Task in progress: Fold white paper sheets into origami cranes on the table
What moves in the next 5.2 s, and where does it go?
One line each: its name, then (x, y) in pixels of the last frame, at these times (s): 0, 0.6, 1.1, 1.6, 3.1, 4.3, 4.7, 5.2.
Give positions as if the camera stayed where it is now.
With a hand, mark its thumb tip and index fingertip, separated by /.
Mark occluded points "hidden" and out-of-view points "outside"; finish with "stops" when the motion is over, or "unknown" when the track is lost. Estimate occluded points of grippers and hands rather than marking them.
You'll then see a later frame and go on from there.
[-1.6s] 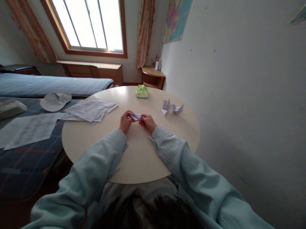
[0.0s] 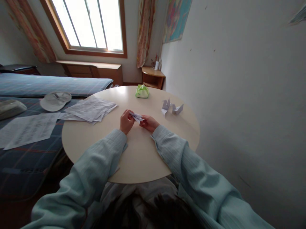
white origami crane: (137, 118) (137, 117) (137, 117) (137, 117) (137, 117) (137, 117) (137, 116) (141, 110)
right hand: (139, 118)/(138, 118) (139, 118)/(138, 118) (138, 117)/(139, 118) (139, 118)/(138, 118) (140, 118)/(139, 116) (140, 118)/(139, 117) (140, 118)/(141, 117) (144, 115)/(143, 114)

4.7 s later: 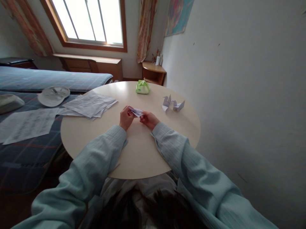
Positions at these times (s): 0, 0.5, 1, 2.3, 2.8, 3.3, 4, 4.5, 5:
white origami crane: (137, 113) (142, 106) (153, 103) (141, 106) (141, 108) stops
left hand: (132, 114)/(134, 112) (132, 112)/(133, 108) (133, 114)/(136, 111) (137, 110)/(133, 104) (139, 114)/(136, 112) (137, 114)/(135, 113) (138, 115)/(136, 113) (137, 115)/(136, 112) (135, 113)/(135, 111)
right hand: (140, 114)/(141, 113) (144, 111)/(143, 110) (150, 109)/(146, 107) (147, 110)/(144, 108) (142, 108)/(143, 109) (142, 110)/(142, 109) (143, 111)/(143, 111) (144, 110)/(145, 110) (142, 113)/(141, 112)

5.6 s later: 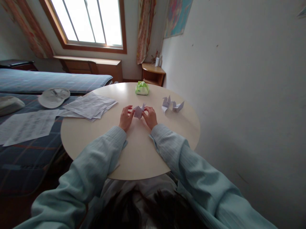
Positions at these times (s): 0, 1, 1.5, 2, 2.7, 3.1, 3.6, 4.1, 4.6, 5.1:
left hand: (134, 110)/(133, 107) (135, 113)/(135, 113) (134, 113)/(134, 114) (135, 113)/(136, 113) (134, 114)/(136, 115) (135, 114)/(136, 115) (134, 113)/(136, 114) stops

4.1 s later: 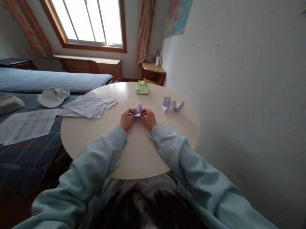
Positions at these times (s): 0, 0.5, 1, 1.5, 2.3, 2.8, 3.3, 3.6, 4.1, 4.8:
white origami crane: (138, 110) (138, 110) (138, 110) (138, 110) (138, 110) (138, 110) (138, 110) (138, 110) (138, 110) (145, 105)
right hand: (141, 112)/(140, 114) (141, 112)/(140, 114) (141, 111)/(140, 114) (141, 110)/(140, 114) (141, 110)/(140, 113) (142, 111)/(140, 114) (142, 111)/(140, 114) (142, 111)/(140, 114) (142, 111)/(140, 114) (148, 108)/(148, 108)

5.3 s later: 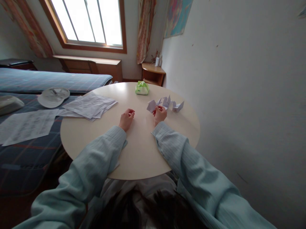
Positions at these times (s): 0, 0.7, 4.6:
white origami crane: (154, 106) (163, 103) (165, 102)
white paper sheet: (89, 105) (89, 105) (141, 117)
left hand: (134, 113)/(135, 112) (134, 113)/(135, 112) (141, 125)/(141, 118)
right hand: (156, 106)/(157, 106) (164, 105)/(164, 105) unknown

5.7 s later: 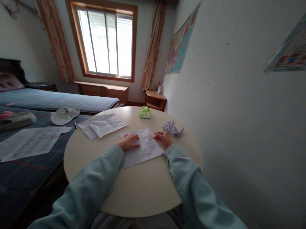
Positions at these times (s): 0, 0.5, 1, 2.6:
white paper sheet: (142, 146) (141, 144) (141, 144) (144, 136)

